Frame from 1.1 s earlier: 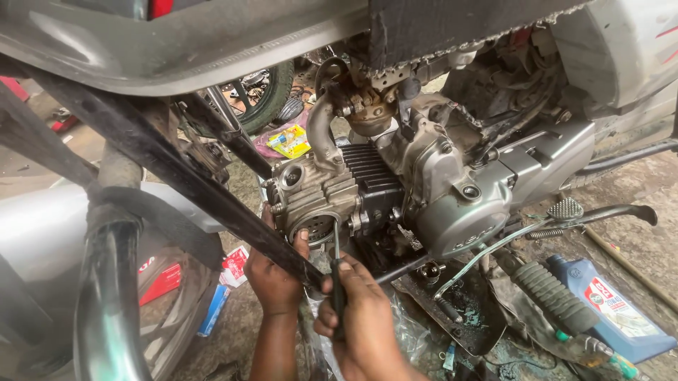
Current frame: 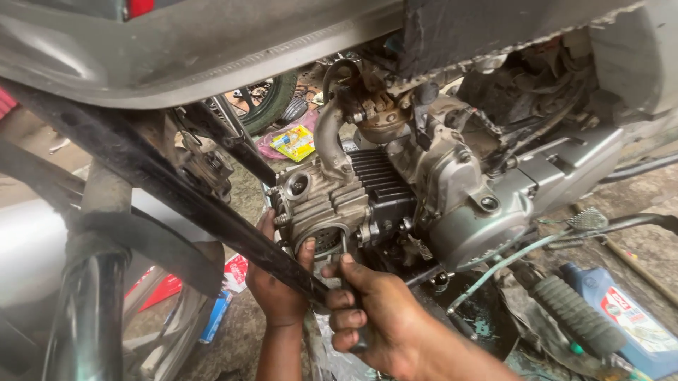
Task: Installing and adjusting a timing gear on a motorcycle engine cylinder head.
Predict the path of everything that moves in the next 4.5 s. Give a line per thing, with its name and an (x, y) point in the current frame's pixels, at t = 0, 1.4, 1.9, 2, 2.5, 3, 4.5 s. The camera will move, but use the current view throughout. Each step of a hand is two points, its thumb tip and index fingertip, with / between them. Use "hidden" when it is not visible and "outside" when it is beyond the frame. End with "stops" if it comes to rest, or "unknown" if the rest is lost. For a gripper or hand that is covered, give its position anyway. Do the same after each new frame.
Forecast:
black-handled screwdriver: (347, 284) (352, 293) (333, 290) (334, 282) (334, 293) (335, 275) (346, 282)
left hand: (311, 238)/(270, 212) (298, 241)/(258, 209) (301, 240)/(257, 207) (301, 239)/(256, 206) (300, 242)/(256, 210) (298, 243)/(255, 210) (307, 248)/(284, 177)
right hand: (350, 257)/(333, 273) (349, 293)/(345, 308) (336, 267)/(316, 285) (338, 258)/(320, 275) (326, 258)/(319, 274) (319, 278)/(321, 281) (350, 264)/(338, 285)

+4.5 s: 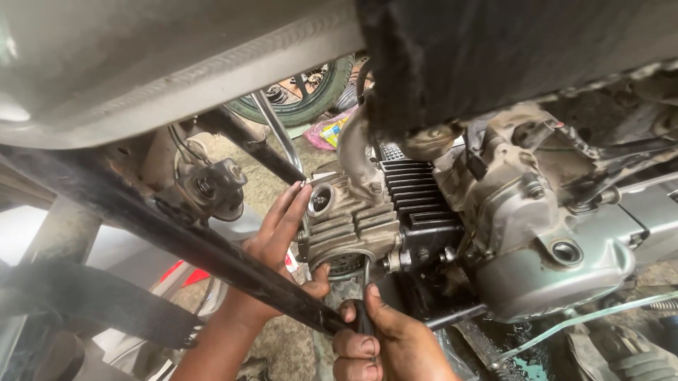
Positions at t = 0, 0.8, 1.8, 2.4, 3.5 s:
black-handled screwdriver: (363, 313) (356, 319) (375, 321) (375, 314) (415, 352)
left hand: (324, 270)/(307, 187) (328, 273)/(301, 194) (331, 272)/(302, 196) (327, 262)/(299, 202) (347, 312)/(305, 234)
right hand: (371, 292)/(353, 317) (372, 297)/(344, 320) (378, 297)/(365, 334) (378, 296)/(369, 336) (408, 379)/(405, 321)

